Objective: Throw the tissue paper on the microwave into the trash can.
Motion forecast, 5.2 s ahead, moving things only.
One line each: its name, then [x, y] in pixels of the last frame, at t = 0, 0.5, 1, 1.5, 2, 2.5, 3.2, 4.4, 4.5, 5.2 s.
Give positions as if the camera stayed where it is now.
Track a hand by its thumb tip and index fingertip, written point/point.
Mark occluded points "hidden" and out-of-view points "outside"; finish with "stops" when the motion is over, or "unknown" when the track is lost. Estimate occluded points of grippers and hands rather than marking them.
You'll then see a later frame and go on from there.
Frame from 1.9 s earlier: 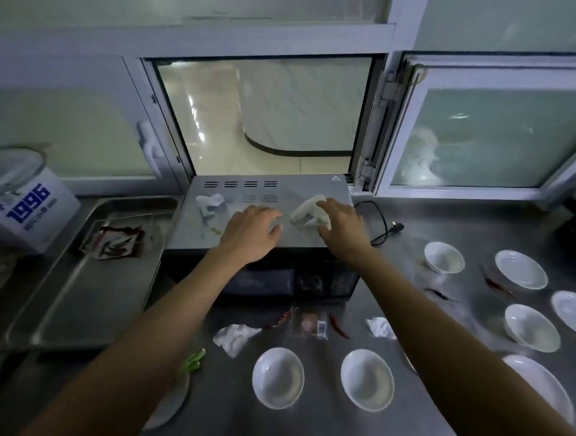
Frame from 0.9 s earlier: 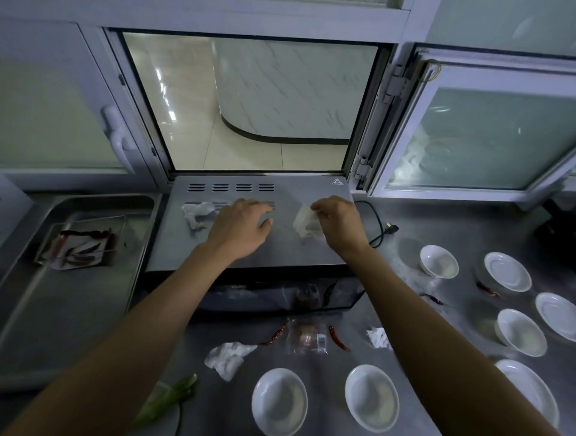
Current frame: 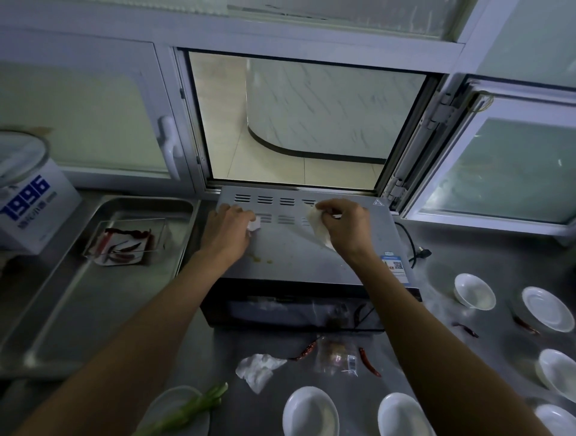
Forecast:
crumpled white tissue: [320, 226] [349, 228] [407, 257] [511, 329] outside outside outside outside outside outside
small crumpled white tissue: [253, 223] [297, 221] [357, 242] [453, 297] outside outside outside outside outside outside
left hand: [244, 231]/[251, 218] [284, 225]/[291, 216] [346, 247]/[354, 239] [458, 315]/[474, 308] outside outside outside outside outside outside
right hand: [327, 212]/[320, 204] [359, 215]/[353, 205] [433, 258]/[425, 243] outside/[567, 334] outside outside outside outside outside outside

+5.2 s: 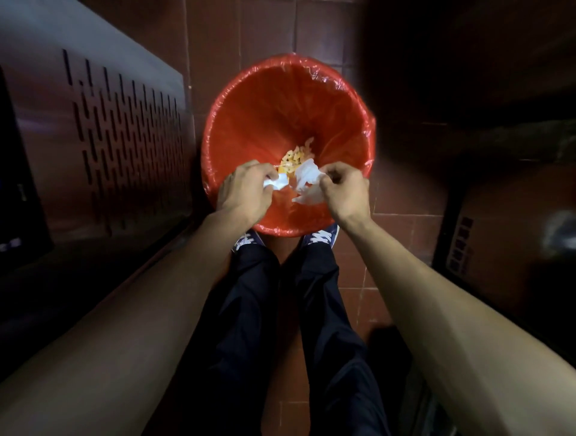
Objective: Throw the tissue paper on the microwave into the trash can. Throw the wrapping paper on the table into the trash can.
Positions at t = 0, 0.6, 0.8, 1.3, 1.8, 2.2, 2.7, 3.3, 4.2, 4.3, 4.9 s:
crumpled white tissue: [309, 181] [302, 158] stops
small crumpled white tissue: [277, 182] [275, 165] [275, 165] [275, 165] [275, 165] [275, 165] [275, 165] hidden hidden hidden hidden
left hand: [268, 186]/[277, 178] [251, 175]/[250, 156] [244, 175]/[245, 141] unknown
right hand: [326, 177]/[320, 171] [324, 194]/[321, 167] [320, 199]/[313, 162] unknown

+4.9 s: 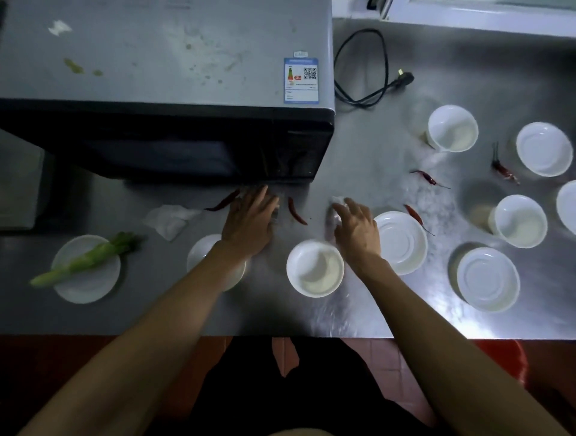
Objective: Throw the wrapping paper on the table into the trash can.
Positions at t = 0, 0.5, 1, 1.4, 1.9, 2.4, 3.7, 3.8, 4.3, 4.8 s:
clear plastic wrapper with barcode: [268, 206] [275, 208] [277, 212] [296, 210] [371, 247] [497, 361] outside outside [526, 393] [483, 365]
crumpled white tissue: [337, 207] [328, 212] [325, 218] [341, 216] [413, 266] [516, 371] [559, 423] [549, 423] [483, 393] [456, 373]
left hand: [268, 219]/[273, 197] [263, 218]/[274, 194] [267, 218]/[275, 197] [285, 223]/[295, 198] [352, 253]/[380, 234] [479, 363]/[519, 355] outside outside [528, 394]/[545, 392] [485, 365]/[497, 363]
right hand: [339, 223]/[335, 204] [335, 219]/[327, 204] [336, 222]/[326, 217] [352, 226]/[340, 219] [427, 292]/[419, 272] [553, 425]/[551, 407] outside outside [535, 431]/[529, 418] [495, 395]/[492, 389]

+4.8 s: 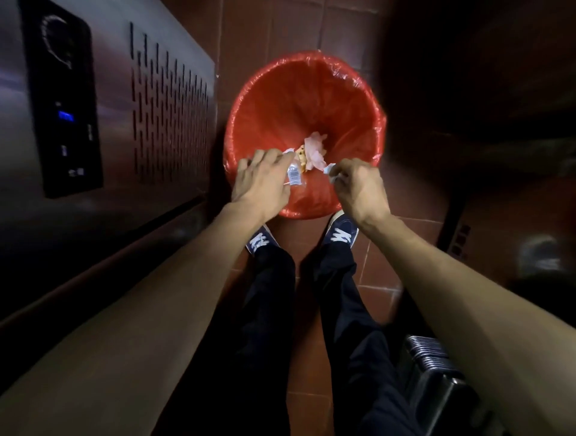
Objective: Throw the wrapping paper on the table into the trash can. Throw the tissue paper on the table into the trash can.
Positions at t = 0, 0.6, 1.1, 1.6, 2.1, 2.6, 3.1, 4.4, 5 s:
crumpled white tissue: [330, 170] [307, 159] stops
left hand: [285, 183]/[291, 150] [284, 181]/[283, 151] [261, 191]/[259, 126] unknown
right hand: [341, 179]/[333, 174] [337, 182]/[331, 165] [337, 209]/[329, 166] unknown

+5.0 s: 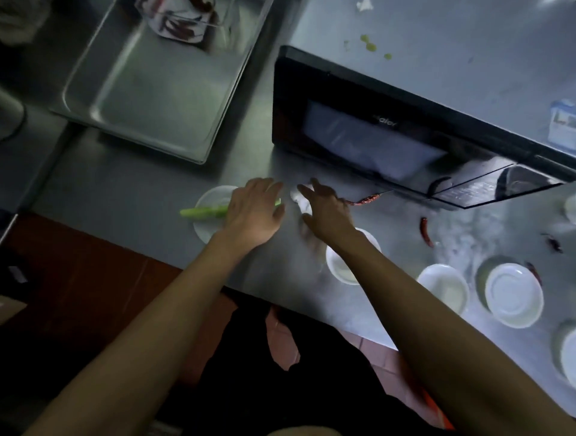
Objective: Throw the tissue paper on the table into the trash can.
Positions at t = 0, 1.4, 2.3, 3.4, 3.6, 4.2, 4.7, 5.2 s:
crumpled white tissue: [301, 199] [433, 279] outside outside outside [445, 426] [441, 392] [441, 392]
left hand: [281, 207]/[279, 184] [403, 284]/[412, 263] outside outside outside outside outside outside
right hand: [308, 215]/[300, 186] [456, 318]/[457, 302] outside outside outside outside outside outside

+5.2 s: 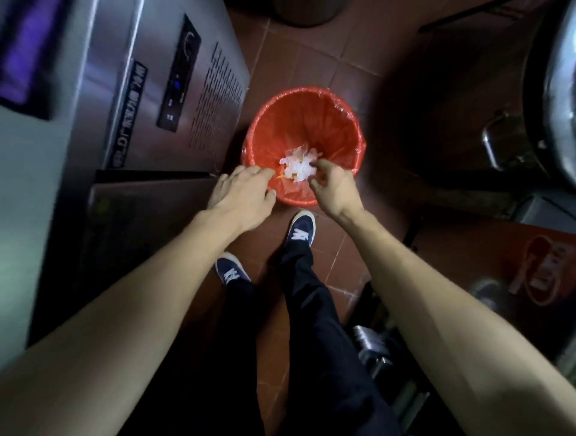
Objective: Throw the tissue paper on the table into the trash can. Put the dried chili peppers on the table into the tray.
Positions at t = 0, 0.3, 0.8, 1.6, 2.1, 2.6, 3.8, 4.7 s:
left hand: [273, 187]/[271, 168] [243, 203]/[238, 170] outside outside outside outside outside outside
right hand: [314, 177]/[311, 162] [286, 171]/[282, 152] [50, 315]/[32, 294] outside outside outside outside outside

